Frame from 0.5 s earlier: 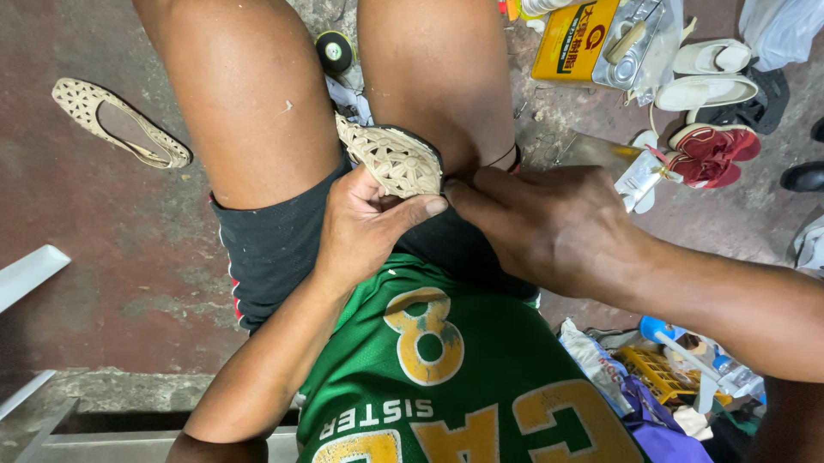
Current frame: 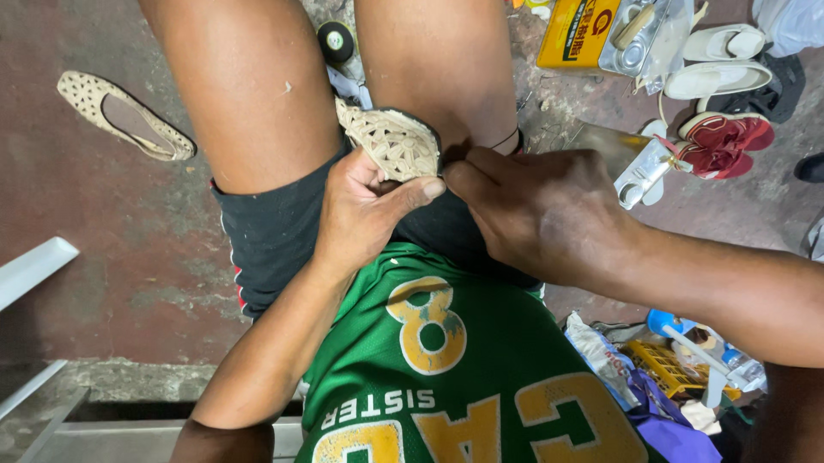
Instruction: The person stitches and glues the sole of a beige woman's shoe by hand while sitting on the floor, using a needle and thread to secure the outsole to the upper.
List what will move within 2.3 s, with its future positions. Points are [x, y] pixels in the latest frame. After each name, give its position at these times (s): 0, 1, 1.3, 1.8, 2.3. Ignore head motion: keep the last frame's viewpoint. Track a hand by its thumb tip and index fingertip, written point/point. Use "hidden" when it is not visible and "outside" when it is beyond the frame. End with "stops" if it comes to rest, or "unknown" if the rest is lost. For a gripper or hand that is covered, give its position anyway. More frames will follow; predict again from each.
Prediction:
beige cut-out flat shoe: [393, 141] [440, 123] [429, 130] [430, 138] [420, 136]
stitching awl needle: hidden [564, 155] [555, 157] [557, 170] [552, 168]
left hand: [436, 187]/[425, 160] [215, 167]/[189, 144] [433, 169]/[433, 149] [398, 156]/[411, 173] [454, 164]/[436, 192]
right hand: [474, 191]/[463, 180] [571, 161]/[577, 156] [561, 165]/[566, 154] [572, 175]/[565, 165] [582, 179]/[567, 168]

